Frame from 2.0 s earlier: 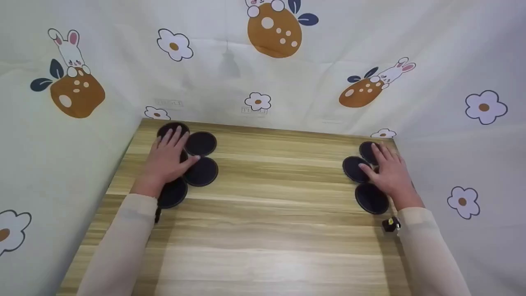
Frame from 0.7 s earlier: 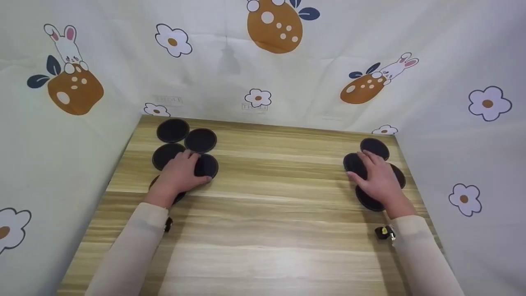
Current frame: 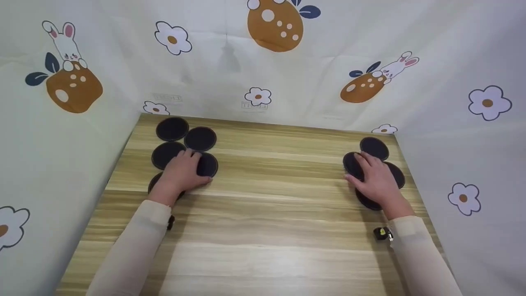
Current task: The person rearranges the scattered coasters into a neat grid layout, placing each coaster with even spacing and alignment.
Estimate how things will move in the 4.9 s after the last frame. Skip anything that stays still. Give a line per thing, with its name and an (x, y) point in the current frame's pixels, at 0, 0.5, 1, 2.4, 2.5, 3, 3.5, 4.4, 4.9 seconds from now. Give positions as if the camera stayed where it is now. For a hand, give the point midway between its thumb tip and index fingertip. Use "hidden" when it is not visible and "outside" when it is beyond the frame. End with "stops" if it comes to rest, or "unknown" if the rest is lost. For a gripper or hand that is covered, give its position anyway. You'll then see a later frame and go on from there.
black round coaster: (201, 166) (202, 166) (211, 162) (241, 133) (241, 132) (244, 128) (246, 128) (247, 132) (247, 134)
left hand: (202, 168) (204, 168) (212, 165) (241, 135) (242, 134) (244, 130) (247, 130) (248, 136) (248, 136)
right hand: (347, 168) (347, 169) (348, 171) (351, 176) (352, 176) (351, 177) (351, 178) (351, 181) (350, 182)

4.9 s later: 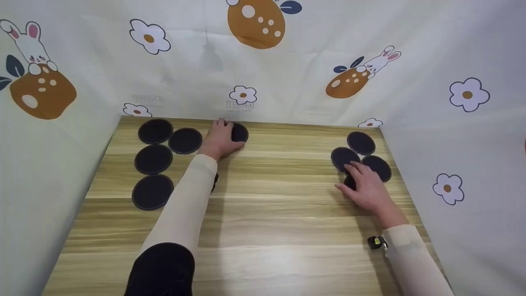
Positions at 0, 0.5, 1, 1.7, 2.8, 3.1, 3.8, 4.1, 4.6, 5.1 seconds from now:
black round coaster: (153, 192) (153, 192) (153, 192) (153, 192) (153, 192) (154, 192) (154, 191) (155, 191) (165, 182) (185, 171)
left hand: (235, 136) (235, 136) (226, 141) (202, 155) (149, 184) (150, 187) (152, 194) (152, 194) (162, 185) (183, 174)

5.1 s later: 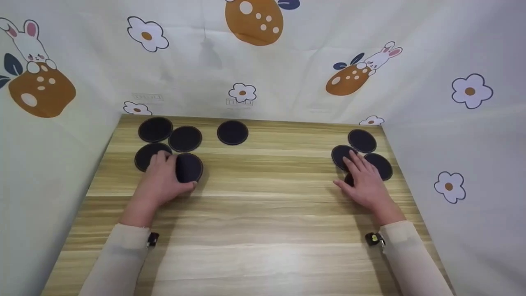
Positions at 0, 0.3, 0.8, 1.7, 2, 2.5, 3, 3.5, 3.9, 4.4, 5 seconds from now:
black round coaster: (185, 169) (202, 160) (232, 150) (254, 135) (258, 129) (262, 125) (265, 121) (264, 124) (262, 128) (262, 131) (263, 133)
left hand: (182, 172) (199, 163) (229, 152) (251, 138) (255, 132) (260, 128) (261, 125) (260, 127) (259, 131) (260, 134) (261, 136)

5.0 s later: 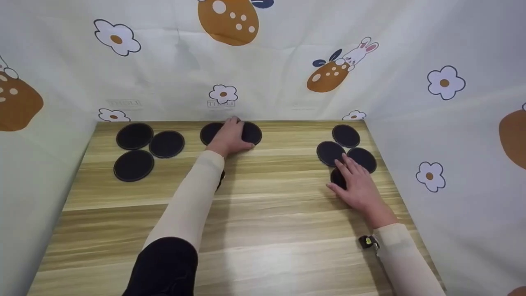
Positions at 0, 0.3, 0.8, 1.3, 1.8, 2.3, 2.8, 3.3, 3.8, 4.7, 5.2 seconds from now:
left hand: (246, 136) (246, 136) (245, 137) (241, 134) (227, 138) (214, 144) (219, 150) (222, 155) stops

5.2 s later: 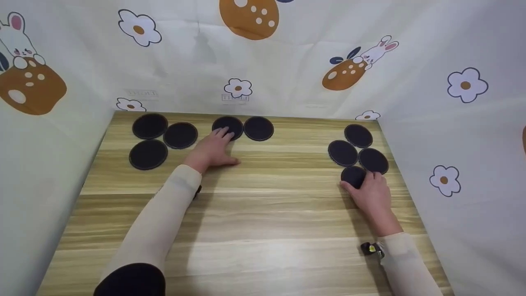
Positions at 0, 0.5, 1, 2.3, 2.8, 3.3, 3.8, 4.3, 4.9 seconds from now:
black round coaster: (356, 179) (355, 179) (355, 179) (333, 159) (322, 148) (313, 141) (302, 134) (295, 128) (290, 127)
right hand: (353, 179) (352, 180) (353, 181) (330, 162) (319, 152) (310, 144) (299, 137) (292, 131) (286, 131)

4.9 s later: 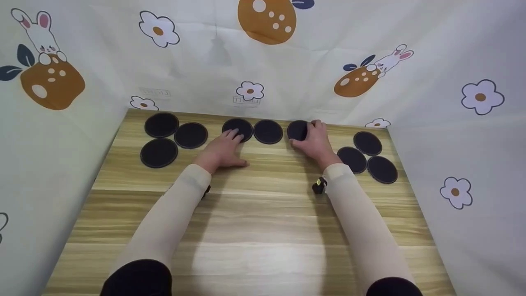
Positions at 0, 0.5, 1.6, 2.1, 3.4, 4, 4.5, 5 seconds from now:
right hand: (296, 135) (293, 134) (292, 136) (292, 136) (344, 160) (365, 167) (376, 167) (381, 169)

